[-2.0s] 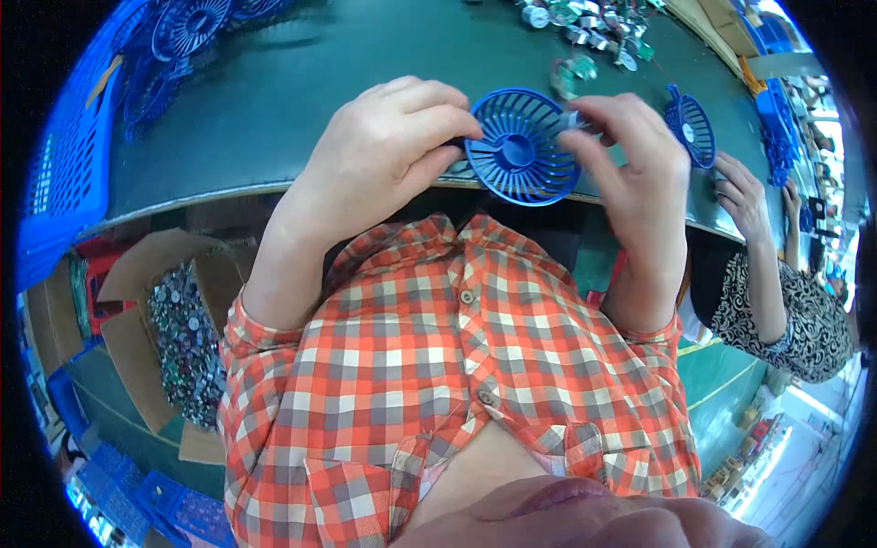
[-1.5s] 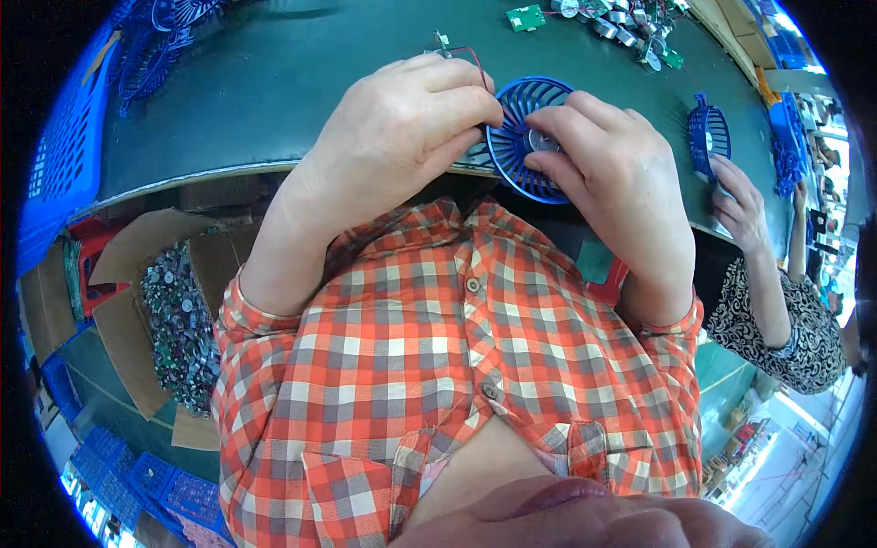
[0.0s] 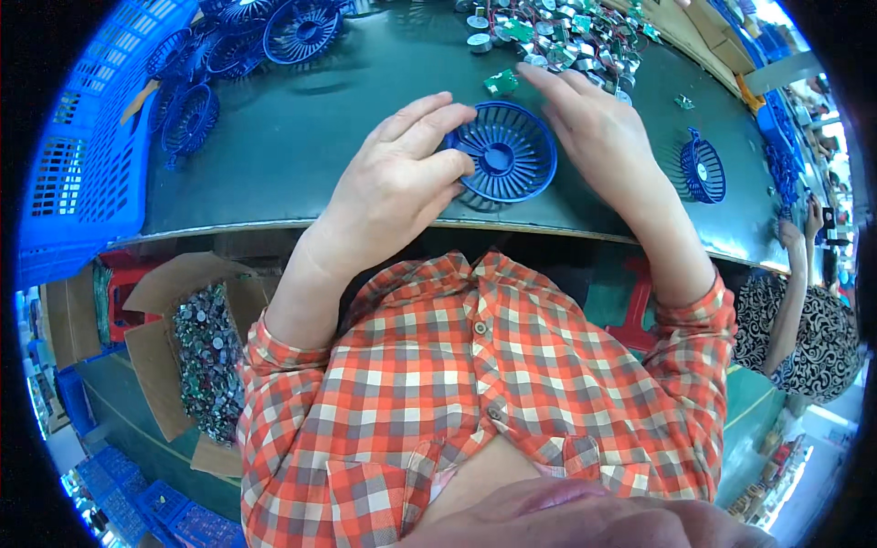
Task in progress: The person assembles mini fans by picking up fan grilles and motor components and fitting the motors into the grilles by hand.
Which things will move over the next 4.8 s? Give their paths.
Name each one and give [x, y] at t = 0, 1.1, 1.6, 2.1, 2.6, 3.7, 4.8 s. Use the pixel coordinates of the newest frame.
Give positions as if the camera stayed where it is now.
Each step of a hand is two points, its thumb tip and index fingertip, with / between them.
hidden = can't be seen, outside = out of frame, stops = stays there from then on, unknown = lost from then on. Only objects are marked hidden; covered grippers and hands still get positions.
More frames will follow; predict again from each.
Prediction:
blue fan grille: [502, 152] [517, 206] [517, 202] [512, 199] [511, 200] [649, 153] [715, 171]
silver motor with wired circuit board: hidden [612, 168] [588, 180] [527, 199] [522, 199] [644, 155] hidden
blue fan grille: [189, 121] [189, 121] [189, 121] [189, 121] [189, 121] [186, 126] [520, 153]
left hand: [450, 182]/[460, 167] [449, 206]/[465, 187] [437, 201]/[465, 186] [444, 199]/[464, 182] [453, 203]/[470, 186] [204, 149]/[191, 144] [455, 181]/[473, 156]
right hand: [547, 107]/[527, 69] [639, 138]/[636, 124] [588, 194]/[599, 178] [533, 217]/[523, 181] [522, 219]/[520, 185] [626, 179]/[641, 151] [603, 28]/[609, 24]

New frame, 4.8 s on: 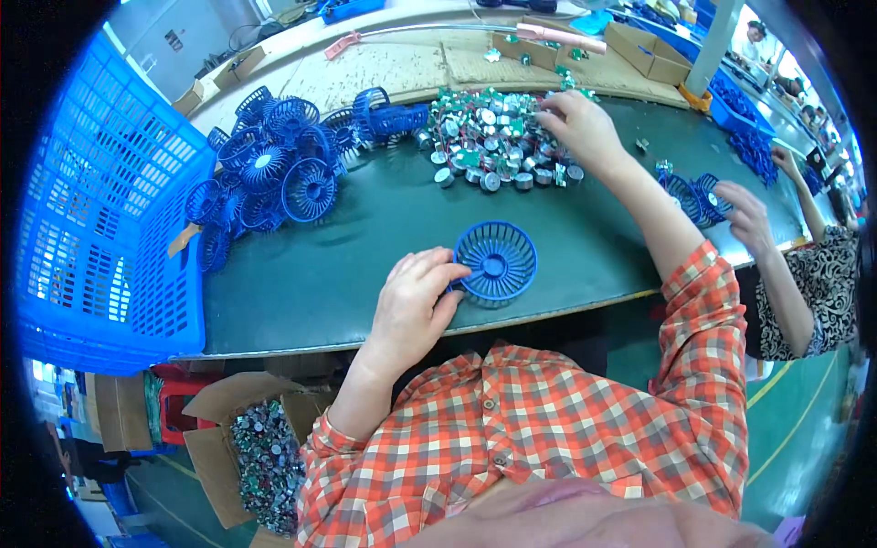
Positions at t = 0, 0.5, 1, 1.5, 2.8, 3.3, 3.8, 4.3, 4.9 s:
blue fan grille: [495, 260] [497, 266] [500, 271] [497, 270] [467, 244] [467, 244] [467, 244] [467, 244] [456, 247]
silver motor with wired circuit board: hidden hidden [628, 178] [626, 162] [556, 173] [549, 236] [522, 209] [527, 215] [586, 233]
left hand: [452, 296]/[461, 272] [455, 292]/[464, 275] [455, 294]/[464, 278] [454, 290]/[461, 276] [422, 268]/[434, 250] [505, 496]/[587, 516] [483, 511]/[539, 516] [392, 533]/[580, 505] [434, 291]/[430, 257]
right hand: [540, 116]/[546, 108] [536, 90]/[530, 96] [688, 122]/[680, 123] [630, 121]/[625, 126] [591, 135]/[582, 138] [585, 216]/[576, 204] [538, 229]/[533, 190] [528, 226]/[527, 203] [580, 239]/[588, 221]

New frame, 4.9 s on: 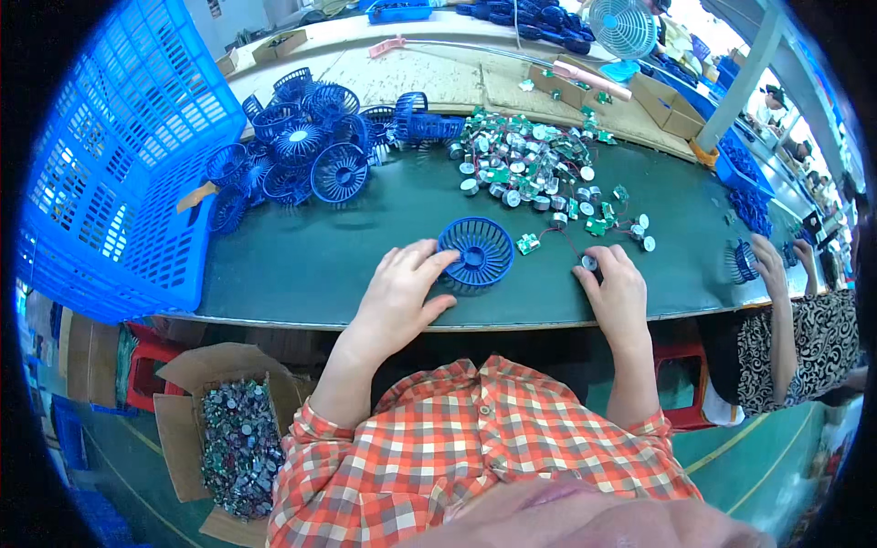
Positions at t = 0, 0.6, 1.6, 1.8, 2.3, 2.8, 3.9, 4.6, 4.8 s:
blue fan grille: [476, 252] [502, 290] [509, 287] [496, 295] [690, 220] [693, 248] [693, 248] hidden hidden
silver motor with wired circuit board: [589, 262] [504, 296] [493, 292] [502, 297] hidden hidden hidden hidden hidden
blue fan grille: [338, 173] [338, 173] [338, 173] [338, 173] [338, 173] [421, 215] [478, 249] [496, 271] [502, 276]
silver motor with wired circuit board: hidden hidden hidden hidden hidden hidden [598, 239] [568, 265] [581, 258]
left hand: [443, 292]/[446, 259] [448, 305]/[462, 294] [449, 305]/[465, 294] [448, 309]/[460, 298] [330, 212]/[333, 164] [412, 243]/[410, 240] [438, 270]/[457, 255] [443, 282]/[464, 268] [449, 295]/[466, 277]
right hand: [583, 267]/[593, 251] [511, 309]/[521, 295] [502, 352]/[491, 303] [514, 343]/[501, 305] [694, 231]/[700, 222] [646, 243]/[653, 232] [653, 163]/[645, 157] [561, 250]/[569, 251] [583, 250]/[587, 243]

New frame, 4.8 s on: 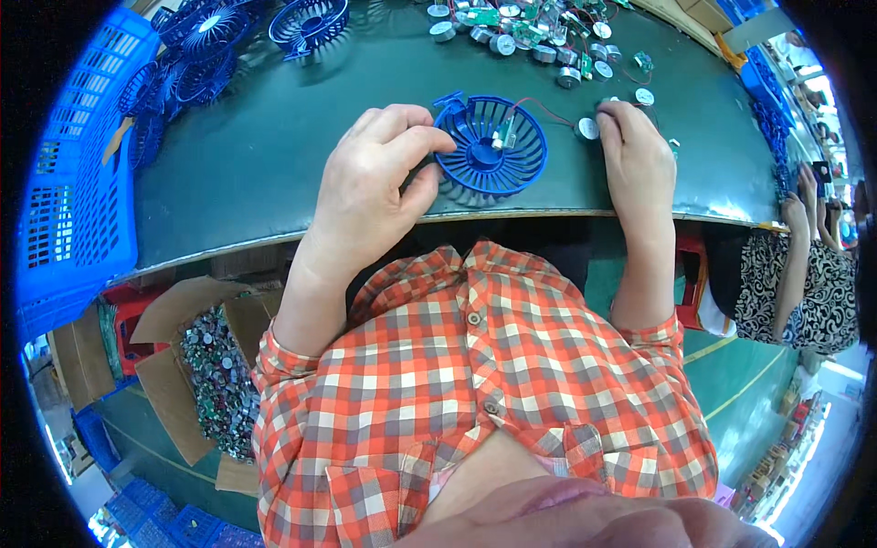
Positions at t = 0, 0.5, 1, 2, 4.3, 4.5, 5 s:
blue fan grille: [491, 145] [517, 149] [503, 157] [496, 158] [736, 159] hidden hidden
silver motor with wired circuit board: [588, 127] [638, 41] [526, 158] [465, 157] hidden hidden hidden
blue fan grille: [308, 23] [308, 23] [308, 23] [308, 23] [500, 179] [497, 177] [493, 173]
silver motor with wired circuit board: hidden hidden hidden hidden [570, 123] [521, 169] [496, 171]
left hand: [419, 173]/[440, 148] [453, 194]/[463, 167] [457, 194]/[466, 164] [431, 197]/[442, 172] [434, 197]/[447, 179] [439, 194]/[449, 175] [437, 190]/[447, 171]
right hand: [597, 118]/[602, 110] [628, 36]/[620, 30] [515, 176]/[513, 144] [478, 220]/[472, 168] [559, 136]/[566, 117] [521, 186]/[522, 155] [499, 191]/[500, 153]

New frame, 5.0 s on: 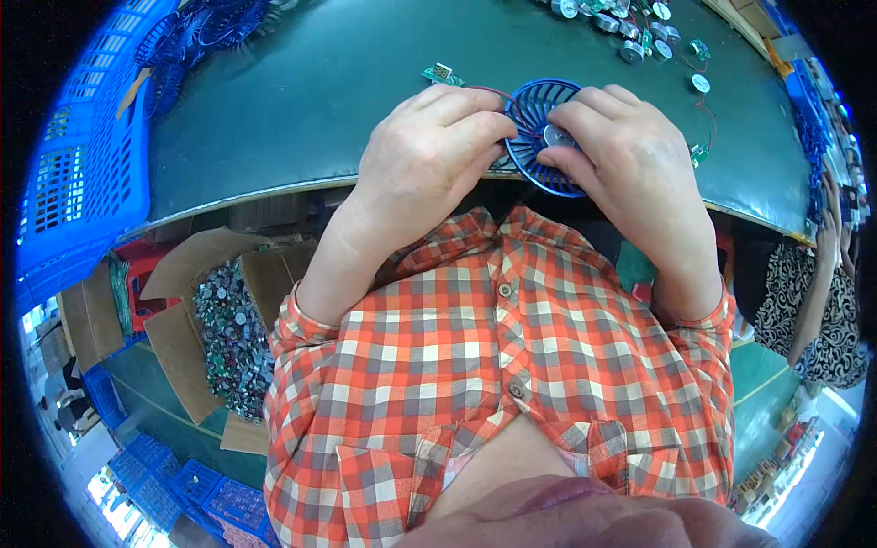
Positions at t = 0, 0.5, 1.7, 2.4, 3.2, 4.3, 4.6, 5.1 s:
blue fan grille: [555, 137] [596, 113] [750, 141] stops
silver motor with wired circuit board: [556, 136] [595, 115] [753, 144] [753, 144] [753, 144] [753, 144] hidden hidden
blue fan grille: hidden hidden [477, 66] [547, 145] [551, 139] [632, 115] [723, 136] [755, 148]
silver motor with wired circuit board: hidden hidden [648, 95] [645, 108] [555, 139] [629, 117] hidden hidden
blue fan grille: hidden hidden hidden hidden hidden hidden [154, 95] [511, 82]
left hand: [490, 148]/[504, 129] [368, 69]/[373, 30] [402, 87]/[417, 68] [466, 142]/[484, 129] [484, 135]/[500, 119] [201, 58]/[180, 44] [176, 93]/[163, 96] [442, 111]/[465, 105]
right hand: [555, 158]/[560, 118] [597, 174]/[592, 127] [658, 132]/[663, 110] [650, 108]/[659, 118] [560, 152]/[552, 119] [618, 157]/[623, 115] [712, 152]/[724, 132] [700, 84]/[703, 66]

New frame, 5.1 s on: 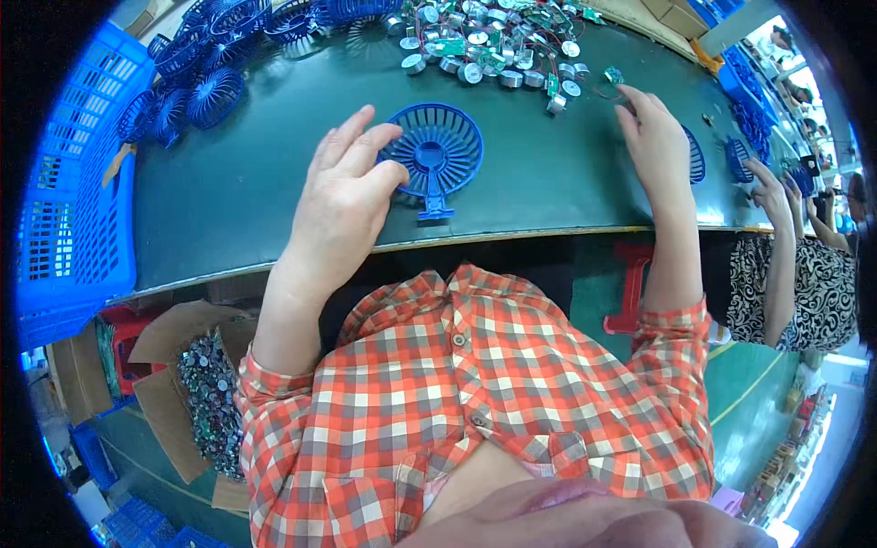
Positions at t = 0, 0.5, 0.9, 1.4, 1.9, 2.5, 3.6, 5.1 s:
blue fan grille: [432, 149] [433, 139] [443, 142] [476, 177] [478, 181] [478, 196] [634, 139] [682, 144]
silver motor with wired circuit board: hidden [632, 117] [541, 127] [577, 147] [613, 174] [497, 192] hidden hidden
blue fan grille: [215, 96] [215, 96] [215, 96] [215, 96] [215, 96] [215, 96] [215, 96] [418, 169]
left hand: [376, 184]/[393, 177] [432, 208]/[435, 173] [411, 189]/[419, 166] [421, 197]/[430, 182] [408, 199]/[425, 182] [435, 203]/[442, 188] [242, 100]/[224, 69] [359, 183]/[382, 133]
right hand: [620, 109]/[622, 90] [647, 102]/[652, 97] [606, 121]/[608, 104] [574, 148]/[576, 136] [613, 178]/[621, 168] [498, 209]/[488, 179] [629, 164]/[637, 142] [614, 125]/[612, 135]

